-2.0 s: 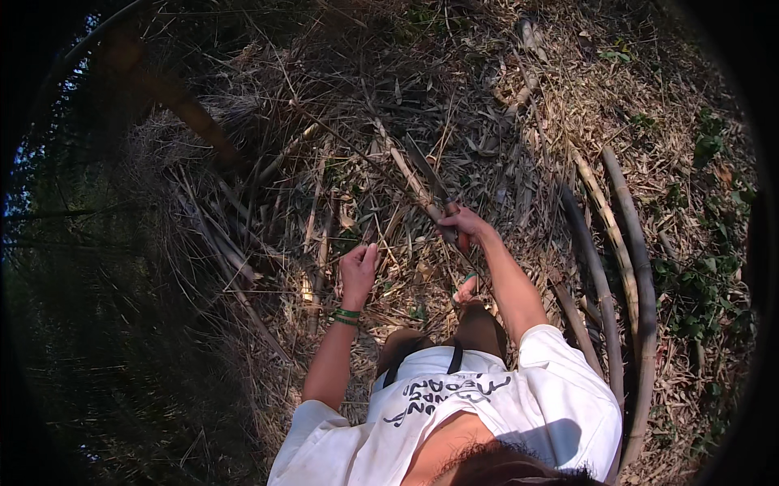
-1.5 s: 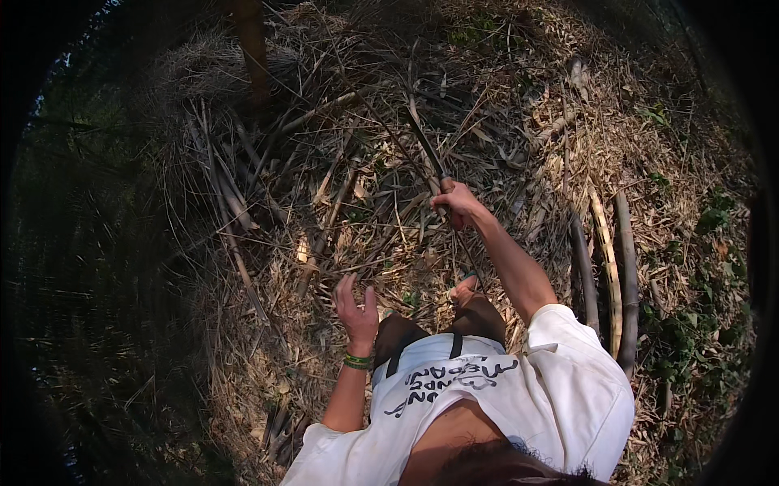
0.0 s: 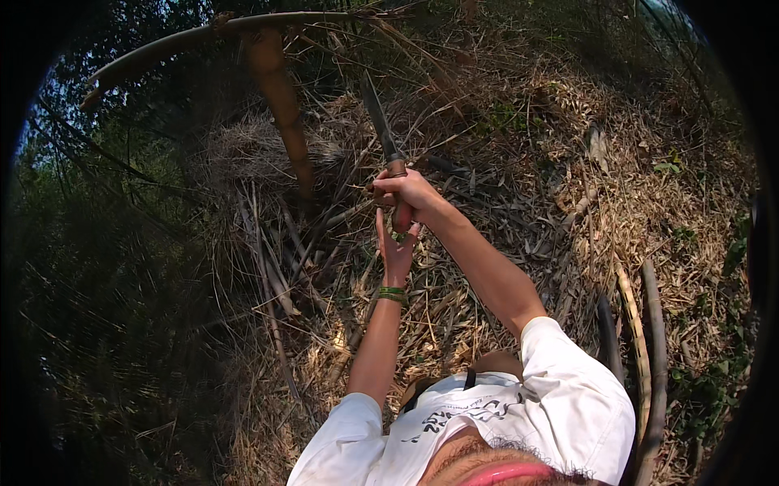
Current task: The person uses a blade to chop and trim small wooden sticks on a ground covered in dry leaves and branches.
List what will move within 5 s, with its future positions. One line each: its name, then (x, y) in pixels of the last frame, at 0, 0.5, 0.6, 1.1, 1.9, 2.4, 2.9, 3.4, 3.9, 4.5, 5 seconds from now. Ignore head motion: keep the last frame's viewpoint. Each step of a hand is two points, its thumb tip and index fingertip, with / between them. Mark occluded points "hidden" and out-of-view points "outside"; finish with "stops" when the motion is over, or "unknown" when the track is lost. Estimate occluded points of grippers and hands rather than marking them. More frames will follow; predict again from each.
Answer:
machete with brown handle: (387, 146) (372, 135) (399, 121) (406, 80) (397, 184) (386, 157) (390, 210) (330, 218) (371, 168) (393, 162) (375, 165)
tan bamboo stick: (387, 182) (375, 174) (376, 169) (366, 162) (373, 188) (379, 187) (356, 146) (342, 125) (345, 113) (365, 107) (369, 100)
left hand: (417, 227)/(381, 207) (372, 178)/(372, 178) (376, 173)/(371, 179) (369, 162)/(361, 168) (377, 200)/(370, 203) (384, 204)/(368, 203) (364, 148)/(350, 148) (352, 130)/(338, 127) (355, 115)/(339, 113) (373, 110)/(363, 102) (374, 108)/(365, 99)
right hand: (376, 183)/(380, 181) (378, 176)/(381, 172) (397, 173)/(404, 172) (408, 116)/(414, 136) (414, 182)/(440, 199) (417, 174)/(436, 189) (420, 207)/(427, 203) (383, 187)/(387, 184) (394, 170)/(398, 165) stops

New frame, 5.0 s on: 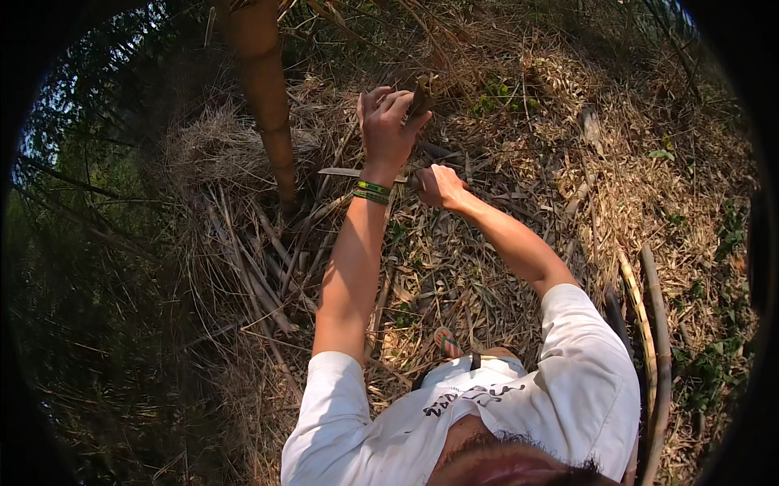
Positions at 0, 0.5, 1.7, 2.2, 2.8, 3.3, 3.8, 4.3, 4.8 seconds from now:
machete with brown handle: (399, 179) (343, 190) (445, 165) (452, 144) (399, 207) (386, 167) (403, 167) (512, 264) (550, 297)
tan bamboo stick: (420, 103) (411, 97) (503, 82) (472, 74) (444, 67) (404, 84) (378, 96) (337, 160) (356, 203)
left hand: (427, 115)/(414, 102) (413, 109)/(397, 95) (508, 90)/(503, 81) (481, 89)/(477, 82) (453, 79)/(444, 75) (415, 91)/(406, 84) (385, 98)/(377, 96) (319, 158)/(309, 164) (333, 213)/(338, 207)
right hand: (426, 185)/(431, 181) (415, 176)/(417, 170) (442, 166)/(441, 174) (429, 158)/(429, 165) (426, 229)/(430, 228) (435, 167)/(439, 163) (448, 162)/(450, 160) (522, 301)/(528, 303) (550, 332)/(555, 336)

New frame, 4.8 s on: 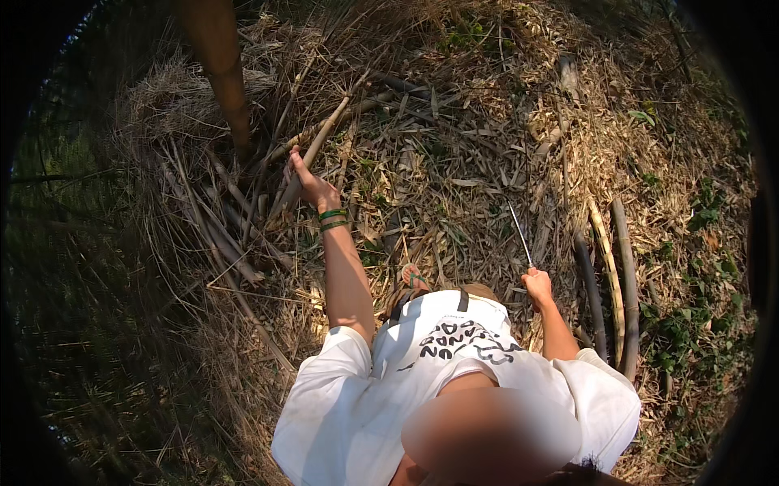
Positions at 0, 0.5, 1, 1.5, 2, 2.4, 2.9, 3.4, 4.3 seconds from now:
machete with brown handle: (523, 242) (466, 204) (503, 251) (555, 320) (552, 233) (558, 195) (520, 121) (466, 108) (451, 88)
tan bamboo stick: (316, 143) (358, 182) (374, 204) (334, 170) (325, 112) (347, 122) (454, 158) (504, 186) (509, 141)
left hand: (291, 157)/(296, 149) (355, 200)/(345, 194) (372, 226)/(362, 220) (308, 189)/(319, 180) (310, 114)/(304, 131) (305, 133)/(320, 128) (437, 187)/(459, 192) (513, 223)/(521, 225) (521, 179)/(532, 189)
right hand: (524, 278)/(529, 281) (488, 249)/(502, 250) (512, 283)/(521, 287) (547, 338)/(551, 341) (545, 258)/(549, 265) (556, 211)/(559, 212) (536, 135)/(538, 132) (472, 116)/(476, 111) (465, 86)/(473, 87)

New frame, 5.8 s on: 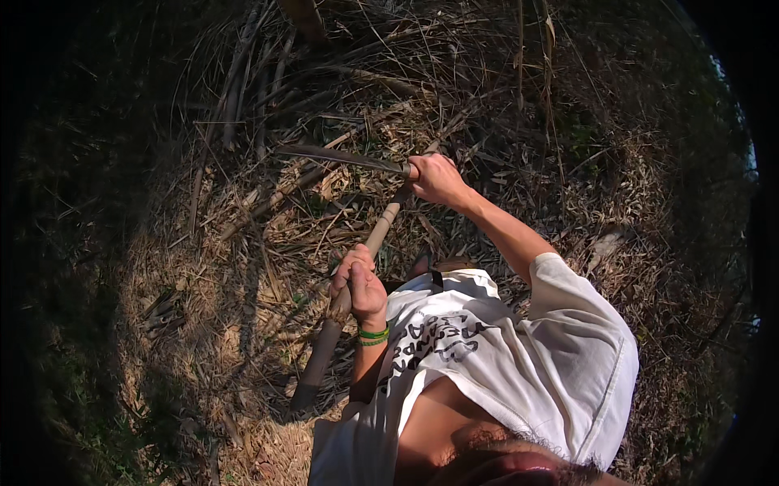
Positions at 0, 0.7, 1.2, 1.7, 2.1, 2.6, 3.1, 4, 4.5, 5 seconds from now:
machete with brown handle: (365, 162) (440, 150) (408, 140) (387, 155) (396, 167) (411, 182) (446, 152) (459, 142) (466, 147) (469, 157)
tan bamboo stick: (377, 234) (379, 234) (384, 240) (385, 246) (389, 247) (390, 244) (391, 250) (397, 261) (413, 255) (406, 245)
left hand: (353, 261)/(363, 280) (361, 264)/(370, 281) (361, 267)/(370, 286) (365, 273)/(369, 292) (374, 275)/(375, 292) (372, 272)/(375, 293) (384, 272)/(382, 290) (410, 275)/(398, 292) (413, 268)/(402, 284) (403, 258)/(393, 275)
right hand: (430, 175)/(433, 169) (459, 173)/(466, 173) (449, 170)/(452, 168) (449, 180)/(453, 175) (456, 189)/(459, 185) (455, 195)/(459, 192) (458, 166)/(466, 167) (463, 146)/(463, 137) (475, 148)/(482, 144) (480, 156)/(491, 163)

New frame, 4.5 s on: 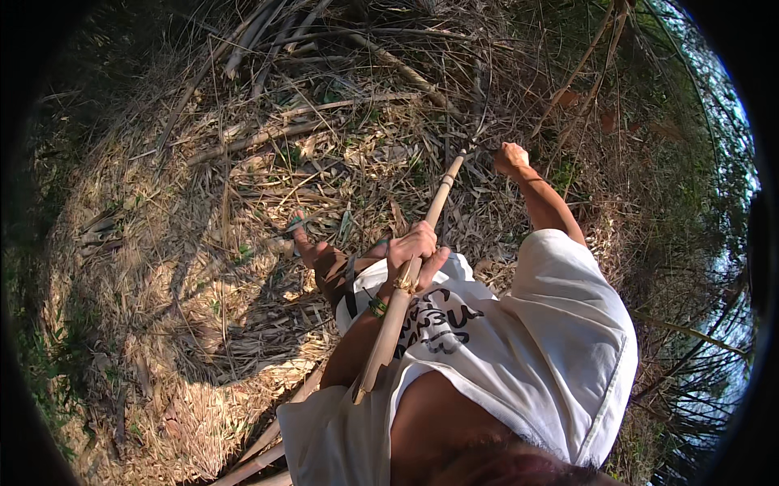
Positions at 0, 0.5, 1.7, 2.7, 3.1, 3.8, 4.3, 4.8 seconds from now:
machete with brown handle: (480, 148) (479, 159) (474, 154) (466, 174) (466, 156) (465, 163) (472, 134) (409, 133)
tan bamboo stick: (430, 221) (424, 209) (412, 196) (460, 129) (456, 129) (436, 128) (422, 149) (303, 182)
left hand: (425, 234)/(408, 248) (417, 222)/(401, 237) (407, 212)/(394, 229) (426, 112)/(419, 149) (421, 113)/(416, 148) (397, 116)/(391, 148) (411, 152)/(398, 172) (264, 204)/(257, 232)
right hand: (489, 153)/(495, 151) (491, 161)/(496, 171) (478, 167)/(480, 169) (460, 184)/(463, 187) (459, 170)/(460, 171) (454, 192)/(458, 197) (442, 145)/(439, 152) (363, 138)/(371, 142)

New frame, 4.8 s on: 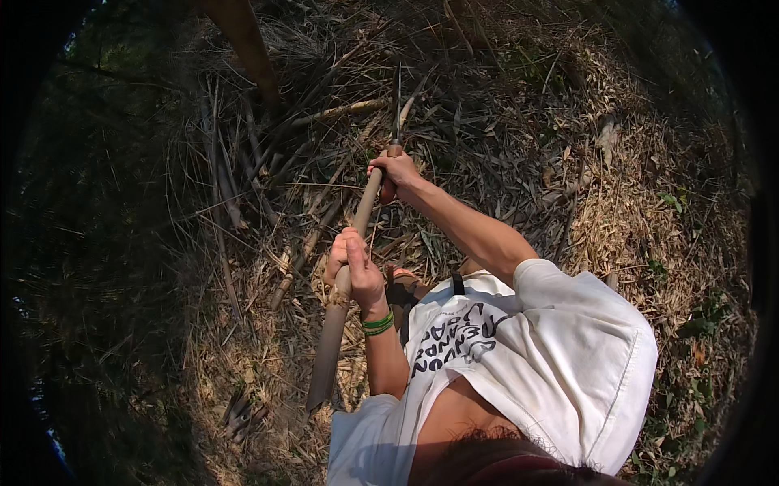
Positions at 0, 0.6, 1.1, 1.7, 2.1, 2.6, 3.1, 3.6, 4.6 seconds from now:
machete with brown handle: (396, 128) (425, 102) (412, 28) (386, 90) (391, 89) (452, 53) (454, 59) (441, 82) (434, 83)
tan bamboo stick: (363, 215) (404, 174) outside outside outside outside outside outside outside
left hand: (348, 237)/(359, 262) (211, 461)/(315, 443) unknown
right hand: (373, 160)/(381, 157) (400, 147)/(406, 149) (417, 77)/(418, 82) (455, 89)/(457, 83) (447, 79)/(449, 76) (456, 62)/(459, 63) (462, 64)/(469, 67) (457, 94)/(462, 97) (437, 113)/(440, 114)

